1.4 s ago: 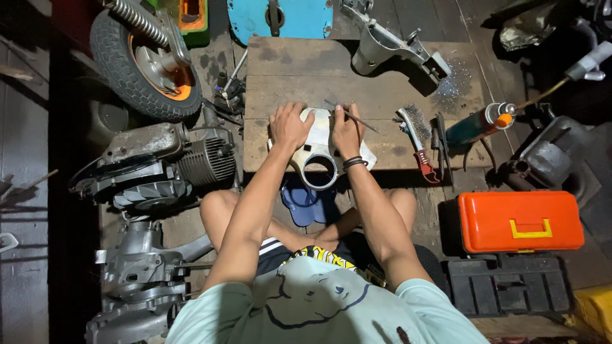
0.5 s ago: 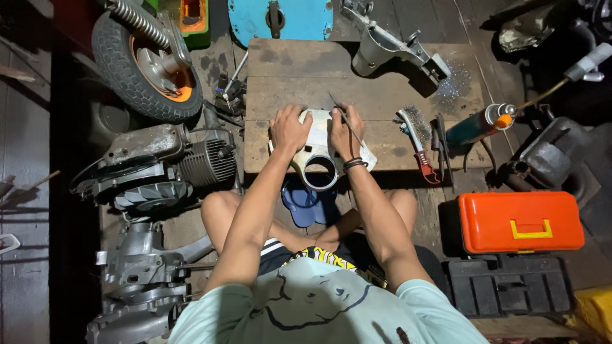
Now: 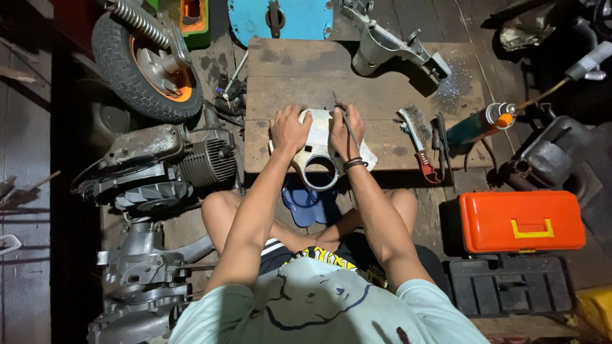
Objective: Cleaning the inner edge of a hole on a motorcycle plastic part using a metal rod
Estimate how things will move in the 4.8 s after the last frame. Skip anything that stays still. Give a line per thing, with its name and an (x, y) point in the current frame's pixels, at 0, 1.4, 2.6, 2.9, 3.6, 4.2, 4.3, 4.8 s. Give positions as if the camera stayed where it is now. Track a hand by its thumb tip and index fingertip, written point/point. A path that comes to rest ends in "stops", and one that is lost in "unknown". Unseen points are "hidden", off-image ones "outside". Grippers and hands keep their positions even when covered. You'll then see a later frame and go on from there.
thin metal rod: (347, 121) (345, 123) (342, 116) (340, 118) (336, 116) (333, 102) (335, 102) (325, 88)
left hand: (310, 113)/(304, 110) (314, 120)/(311, 114) (320, 127)/(312, 109) stops
right hand: (338, 108)/(338, 107) (336, 111)/(337, 112) (328, 114)/(328, 113) (324, 115)/(326, 115) (319, 112)/(324, 116) (318, 106)/(322, 106) (317, 106)/(323, 108) (316, 103)/(318, 97)

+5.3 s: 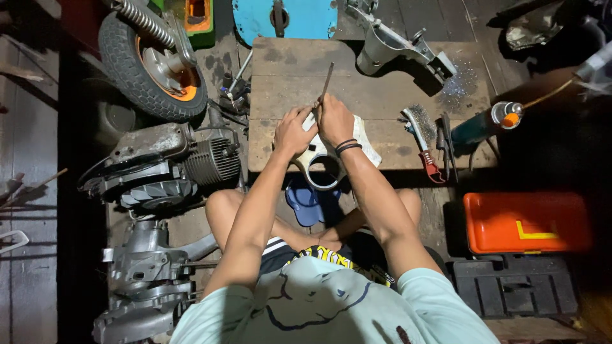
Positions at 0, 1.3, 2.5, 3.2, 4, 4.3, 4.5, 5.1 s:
thin metal rod: (326, 83) (332, 100) (329, 88) (333, 88) (344, 92) (340, 92) (340, 91) (332, 91)

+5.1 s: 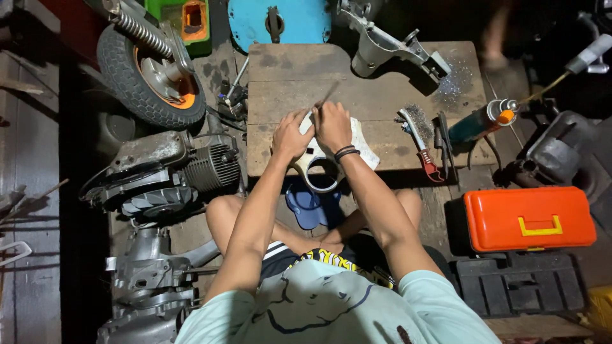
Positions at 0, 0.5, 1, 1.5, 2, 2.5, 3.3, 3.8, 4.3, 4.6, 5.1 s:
white plastic handlebar cover: (321, 149) (320, 150) (321, 149) (321, 148) (321, 149) (322, 148) (321, 148) (320, 149) (323, 161) (323, 152) (302, 94)
thin metal rod: (328, 95) (331, 95) (330, 103) (328, 102) (332, 103) (352, 109) (348, 117) (355, 124) (354, 131) (364, 135) (352, 135)
left hand: (315, 126)/(309, 111) (315, 126)/(307, 112) (313, 127)/(305, 111) (314, 126)/(302, 111) (314, 127)/(306, 111) (317, 125)/(308, 111) (320, 127)/(308, 113) (317, 129)/(305, 115) (320, 141)/(310, 134) (326, 141)/(308, 134) (301, 113)/(282, 113)
right hand: (311, 109)/(316, 108) (314, 107)/(317, 107) (311, 108)/(314, 107) (308, 110)/(314, 113) (312, 108)/(314, 111) (325, 101)/(325, 106) (334, 99)/(332, 96) (339, 99)/(336, 96) (336, 107)/(333, 102) (337, 100)/(336, 92) (325, 112)/(330, 99)

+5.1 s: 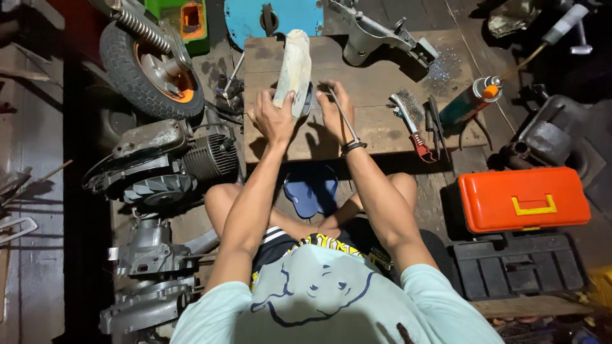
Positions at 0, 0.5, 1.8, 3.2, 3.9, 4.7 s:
white plastic handlebar cover: (295, 76) (308, 74) (326, 67) (352, 74) stops
thin metal rod: (343, 114) (334, 116) (374, 91) (422, 86) (419, 67) (424, 66)
left hand: (294, 95)/(276, 95) (309, 112)/(302, 92) (328, 86)/(305, 76) (346, 98)/(346, 50) (347, 97)/(337, 52) (346, 96)/(335, 53)
right hand: (317, 92)/(322, 79) (312, 95)/(320, 81) (354, 78)/(351, 74) (380, 78)/(377, 80) (375, 69)/(370, 71) (374, 65)/(368, 66)

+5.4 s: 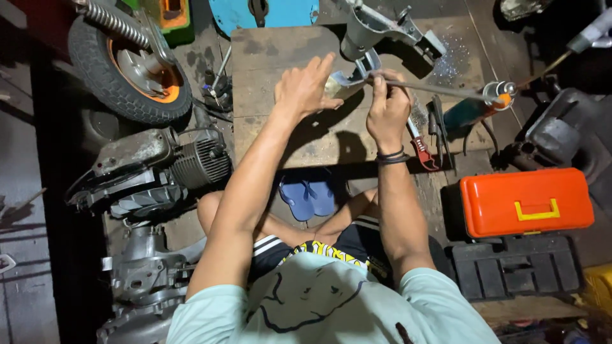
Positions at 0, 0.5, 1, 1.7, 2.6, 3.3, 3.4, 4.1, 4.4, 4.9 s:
white plastic handlebar cover: (344, 77) (342, 83) (337, 84) (326, 94) (322, 82) stops
thin metal rod: (433, 90) (372, 83) (344, 58) (337, 65) (337, 53) stops
left hand: (342, 104)/(330, 56) (339, 103)/(329, 56) (340, 102)/(325, 58) (335, 107)/(318, 62) (331, 96)/(314, 53) stops
right hand: (381, 77)/(376, 74) (353, 85)/(356, 76) (349, 84)/(352, 79) (342, 88)/(344, 81) (337, 75)/(342, 66) stops

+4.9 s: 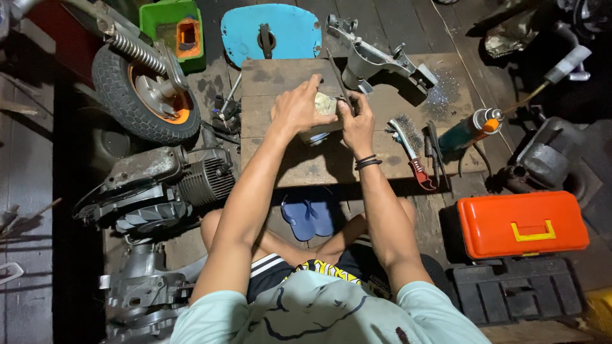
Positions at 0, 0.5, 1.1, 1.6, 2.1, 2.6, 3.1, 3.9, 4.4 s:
white plastic handlebar cover: (326, 108) (326, 108) (327, 109) (327, 110) (326, 110) (325, 112) (315, 113) (330, 110) (315, 119)
thin metal rod: (340, 81) (340, 81) (340, 82) (340, 83) (340, 84) (342, 93) (317, 93) (353, 72) (323, 84)
left hand: (335, 116)/(319, 81) (335, 119)/(320, 81) (336, 120)/(320, 81) (336, 120)/(320, 82) (335, 120)/(320, 82) (331, 126)/(323, 81) (317, 129)/(305, 80) (344, 114)/(319, 77) (328, 128)/(302, 82)
right hand: (341, 100)/(346, 92) (341, 102)/(345, 93) (341, 103)/(346, 94) (342, 102)/(346, 94) (341, 103)/(347, 94) (342, 110)/(347, 103) (323, 111)/(330, 104) (348, 96)/(350, 95) (330, 112)/(334, 106)

